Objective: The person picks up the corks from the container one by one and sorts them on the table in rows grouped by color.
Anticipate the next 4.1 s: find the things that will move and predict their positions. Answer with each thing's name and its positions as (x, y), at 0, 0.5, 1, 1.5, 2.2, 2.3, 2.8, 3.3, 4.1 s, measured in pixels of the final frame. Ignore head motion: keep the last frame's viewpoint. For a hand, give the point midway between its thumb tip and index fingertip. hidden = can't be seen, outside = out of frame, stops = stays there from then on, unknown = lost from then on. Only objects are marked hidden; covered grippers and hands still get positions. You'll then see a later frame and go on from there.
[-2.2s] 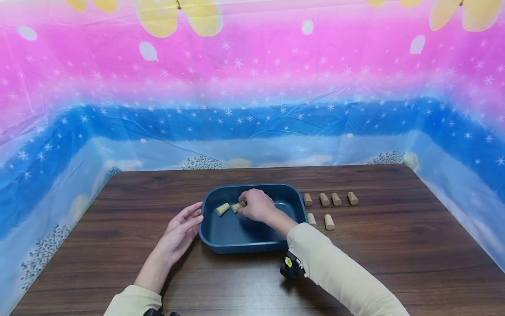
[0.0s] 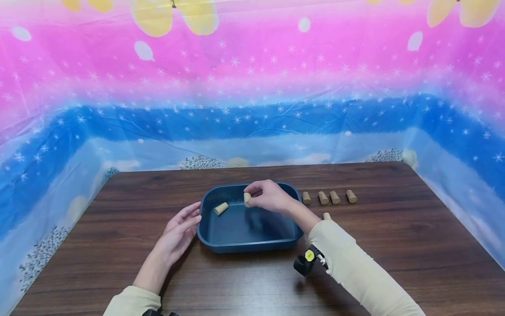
light tan cork: (248, 199) (265, 195) (288, 189) (312, 194) (337, 211) (338, 213) (342, 219) stops
right hand: (242, 195) (258, 192) (281, 185) (305, 190) (328, 205) (328, 208) (333, 214) stops

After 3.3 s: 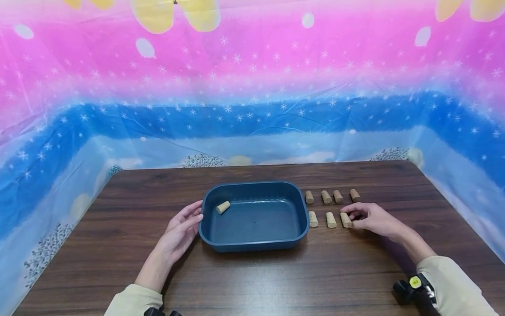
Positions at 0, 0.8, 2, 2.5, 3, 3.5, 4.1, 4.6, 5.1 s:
right hand: (336, 215) (334, 214) (324, 194) (281, 189) (248, 190) (230, 192) (220, 197) (215, 201) (212, 208)

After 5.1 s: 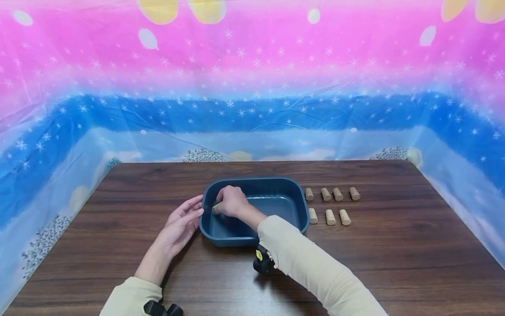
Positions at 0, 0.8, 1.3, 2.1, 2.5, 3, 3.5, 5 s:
light tan cork: (217, 208) (219, 201) (220, 196) (249, 192) (268, 190) (305, 194) (335, 198) (363, 215)
right hand: (212, 204) (213, 196) (215, 194) (244, 191) (262, 188) (297, 192) (326, 195) (352, 211)

